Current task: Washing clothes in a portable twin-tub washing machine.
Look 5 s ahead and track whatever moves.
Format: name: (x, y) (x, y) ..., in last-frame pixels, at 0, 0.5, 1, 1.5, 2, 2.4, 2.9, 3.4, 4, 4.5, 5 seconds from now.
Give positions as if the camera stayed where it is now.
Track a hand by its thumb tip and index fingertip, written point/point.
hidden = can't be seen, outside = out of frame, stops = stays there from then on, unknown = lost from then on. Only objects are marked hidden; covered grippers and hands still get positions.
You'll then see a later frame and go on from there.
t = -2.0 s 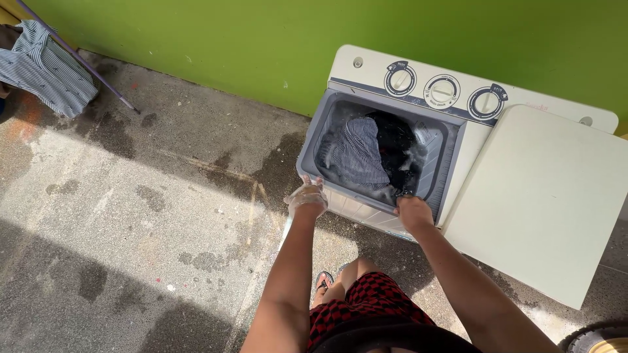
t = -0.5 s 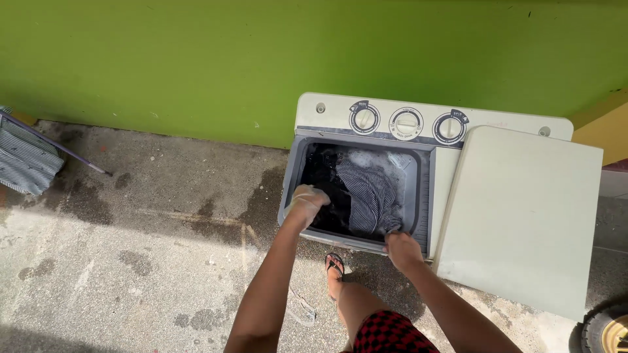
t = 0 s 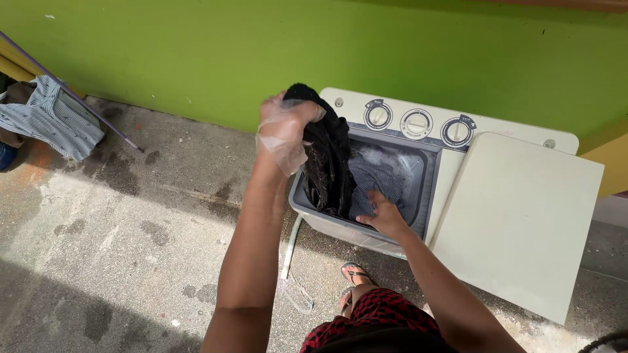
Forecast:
black garment: (324, 152) (374, 129) (343, 175) (354, 198) (364, 191) (367, 178) (359, 176) (345, 185) (345, 166) (334, 171) (339, 181)
left hand: (319, 110)/(314, 92) (388, 108)/(380, 107) (295, 167)/(299, 179) (318, 190)/(339, 188) (352, 199)/(335, 177) (359, 193)/(353, 164) (389, 217)/(393, 214) (380, 212)/(390, 207) (332, 222)/(347, 213) (242, 219)/(203, 185) (266, 233)/(222, 207)
right hand: (356, 219)/(367, 193) (332, 187)/(340, 167) (361, 170)/(374, 151) (373, 189)/(364, 184) (371, 173)/(364, 187) (363, 170)/(358, 178) (353, 161)/(348, 161) (355, 169)/(352, 168) (360, 138)/(353, 139) (338, 139)/(332, 139) (339, 153)/(328, 160)

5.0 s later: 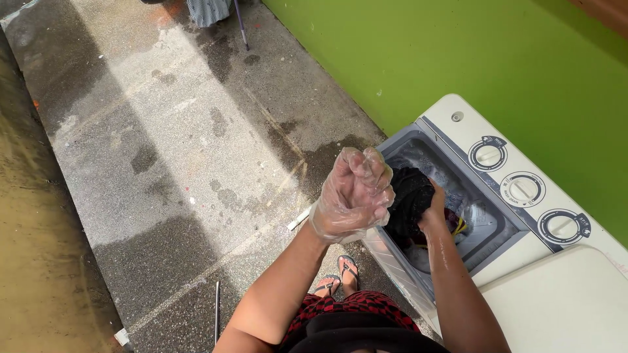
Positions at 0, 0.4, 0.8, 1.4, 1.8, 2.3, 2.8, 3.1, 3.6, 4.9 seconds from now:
black garment: (408, 201) (411, 207) (408, 204) (402, 209) (405, 199) (402, 203) (418, 224) (400, 217) (389, 197) (244, 143)
left hand: (373, 219)/(355, 173) (380, 230)/(370, 198) (386, 223)/(372, 191) (389, 203)/(376, 176) (353, 189)/(369, 223) (384, 205)/(385, 199) (406, 259)/(432, 242) (403, 256)/(415, 256) (389, 236)/(387, 235) (220, 135)/(220, 126)
right hand: (430, 178)/(415, 177) (428, 179)/(414, 181) (426, 182)/(410, 184) (425, 185)/(412, 184) (422, 186)/(417, 188) (416, 202)/(418, 198) (407, 190)/(404, 194) (397, 186)/(395, 189) (392, 175)/(389, 173) (233, 115)/(237, 109)

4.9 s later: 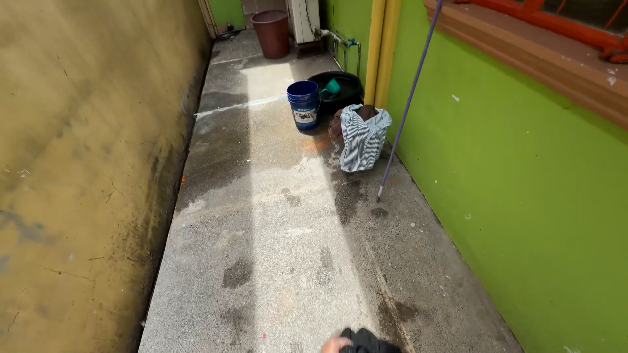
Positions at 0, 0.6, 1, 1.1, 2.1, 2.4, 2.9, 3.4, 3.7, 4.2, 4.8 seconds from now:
black garment: (367, 343) (292, 48) (292, 48) hidden hidden hidden hidden hidden hidden hidden hidden
left hand: (344, 321)/(346, 308) (287, 249)/(282, 237) (350, 349)/(349, 337) outside/(375, 347) outside outside outside outside outside outside outside
right hand: (378, 318)/(379, 303) (320, 253)/(316, 240) unknown

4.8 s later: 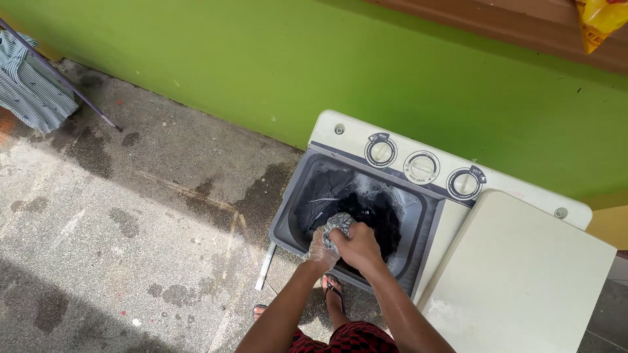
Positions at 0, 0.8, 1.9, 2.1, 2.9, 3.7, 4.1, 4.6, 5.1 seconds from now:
grey and white patterned garment: (339, 228) (326, 216) (312, 220) (306, 224) (311, 244) (308, 254) (312, 238) (283, 226) (291, 234)
left hand: (341, 245)/(332, 221) (345, 243)/(334, 223) (320, 255)/(316, 249) (315, 258)/(309, 248) (324, 272)/(308, 265) (317, 285)/(309, 271) (315, 277)/(312, 267) (295, 245)/(284, 242) (304, 259)/(300, 244)
right hand: (335, 233)/(349, 246) (354, 207)/(349, 195) (335, 249)/(333, 246) (335, 237)/(336, 218) (336, 227)/(330, 229) (345, 239)/(343, 244) (348, 232)/(357, 233) (349, 248)/(349, 249) (360, 243)/(358, 241)

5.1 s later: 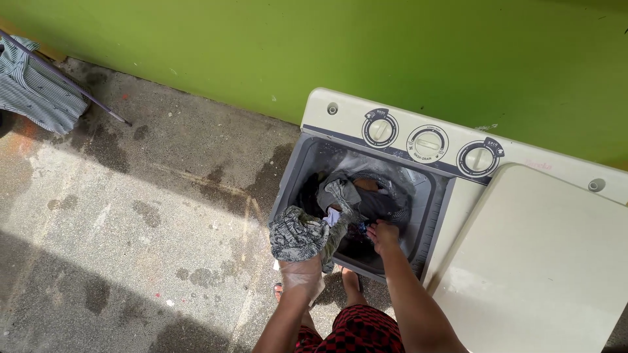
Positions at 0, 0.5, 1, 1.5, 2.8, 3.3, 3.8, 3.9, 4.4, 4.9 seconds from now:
grey and white patterned garment: (301, 235) (293, 240) (315, 218) (294, 229) (300, 258) (285, 231) (303, 224) stops
brown garment: (366, 183) (366, 183) (366, 183) (366, 183) hidden hidden (365, 218) (366, 222) (363, 220) (321, 189)
left hand: (320, 251)/(315, 235) (323, 260)/(316, 247) (295, 249)/(316, 232) (275, 237)/(296, 220) (321, 263)/(312, 258) (292, 246)/(284, 241) (311, 249)/(277, 221) (317, 245)/(285, 215) (387, 234)/(377, 227) (349, 234)/(289, 131)
right hand: (378, 223)/(376, 220) (380, 210)/(378, 206) (374, 233)/(372, 232) (388, 205)/(388, 200) (388, 221)/(386, 212) (358, 227)/(368, 228) (374, 217)/(373, 225) (376, 217)/(376, 230) (384, 212)/(386, 230) (350, 118)/(356, 151)

